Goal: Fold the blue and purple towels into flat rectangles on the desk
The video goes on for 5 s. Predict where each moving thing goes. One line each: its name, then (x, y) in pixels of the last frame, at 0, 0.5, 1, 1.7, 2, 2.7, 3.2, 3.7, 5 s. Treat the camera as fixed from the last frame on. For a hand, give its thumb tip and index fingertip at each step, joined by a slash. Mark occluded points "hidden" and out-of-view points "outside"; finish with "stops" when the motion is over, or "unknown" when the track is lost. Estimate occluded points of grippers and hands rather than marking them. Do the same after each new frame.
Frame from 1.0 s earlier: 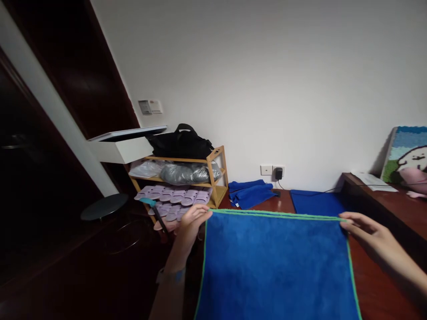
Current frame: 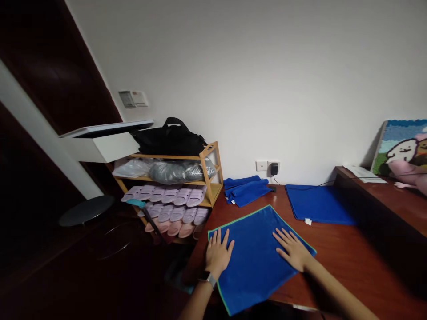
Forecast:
left hand: (231, 242)/(227, 231) (244, 239)/(243, 226) (252, 251)/(247, 237) (260, 238)/(256, 226) (275, 223)/(273, 214) (249, 215)/(247, 208) (272, 219)/(272, 211) (254, 215)/(251, 207) (248, 219)/(244, 210)
right hand: (277, 249)/(272, 234) (282, 238)/(291, 228) (275, 227)/(278, 217) (278, 221)/(281, 213) (277, 222)/(281, 213) (276, 221)/(280, 212) (276, 220)/(279, 211) stops

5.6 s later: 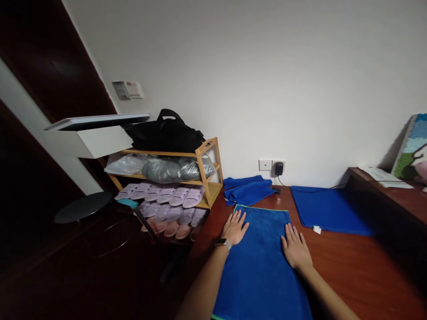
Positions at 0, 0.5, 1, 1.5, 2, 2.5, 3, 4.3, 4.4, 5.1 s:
left hand: (248, 222)/(245, 212) (267, 243)/(263, 229) unknown
right hand: (281, 237)/(286, 226) (282, 237)/(286, 225) (284, 244)/(288, 232) (286, 257)/(289, 241) (285, 256)/(289, 241) unknown

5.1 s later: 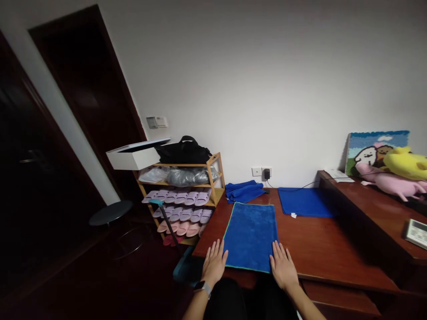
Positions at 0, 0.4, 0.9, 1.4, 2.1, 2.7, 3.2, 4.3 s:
blue towel with green trim: (252, 234) (251, 236) (252, 237) (254, 244) (251, 237) (245, 236) stops
flat folded blue towel with white tag: (304, 202) (304, 202) (304, 202) (304, 202) (304, 202) (302, 198) (304, 208) (322, 247)
left hand: (227, 251)/(224, 239) (223, 251)/(222, 241) (237, 243)/(235, 232) (233, 223)/(236, 217) (240, 220)/(240, 213) (215, 234)/(220, 225) (208, 233)/(211, 224) (197, 260)/(204, 252)
right hand: (271, 256)/(272, 243) (268, 258)/(270, 253) (266, 221)/(265, 216) (275, 263)/(278, 256) (267, 218)/(268, 211) (290, 212)/(291, 207) (289, 229)/(293, 219) (284, 275)/(281, 257)

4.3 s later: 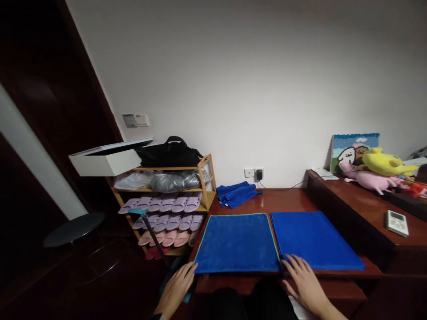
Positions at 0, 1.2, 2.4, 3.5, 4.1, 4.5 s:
blue towel with green trim: (238, 242) (261, 292) (312, 224) (309, 237) (303, 223) (297, 205)
left hand: (190, 274)/(198, 264) (183, 253)/(186, 251) (277, 235)/(280, 235) (252, 246)/(253, 250) (222, 237)/(221, 228) (220, 239)/(221, 229)
right hand: (285, 278)/(280, 259) (336, 240)/(325, 231) (367, 234)/(354, 230) (305, 247)/(303, 236) (296, 231)/(295, 221) (289, 210)/(290, 204)

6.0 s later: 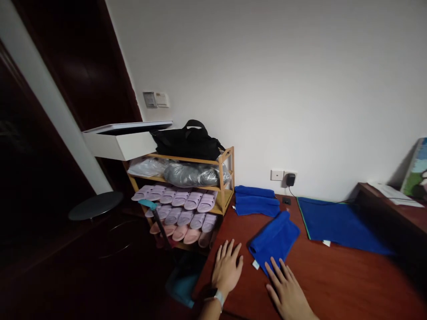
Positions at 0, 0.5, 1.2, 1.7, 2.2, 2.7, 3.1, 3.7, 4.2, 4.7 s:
long plain blue towel with white tag: (275, 241) (298, 285) outside outside outside outside outside outside outside (311, 273)
left hand: (239, 258)/(241, 244) (263, 299)/(272, 286) outside outside outside outside (226, 306)/(226, 286) (153, 313)/(158, 290) (205, 232)/(208, 232) (209, 290)/(212, 282)
right hand: (268, 286)/(264, 264) outside outside outside outside outside outside outside outside outside

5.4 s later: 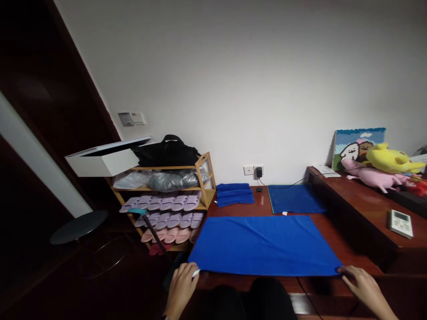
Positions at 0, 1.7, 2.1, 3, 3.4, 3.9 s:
left hand: (195, 272)/(200, 270) (223, 223)/(222, 215) unknown
right hand: (343, 274)/(338, 272) (310, 234)/(307, 226) (289, 224)/(289, 219) (305, 226)/(306, 219) (310, 228)/(310, 220) (264, 223)/(263, 216)

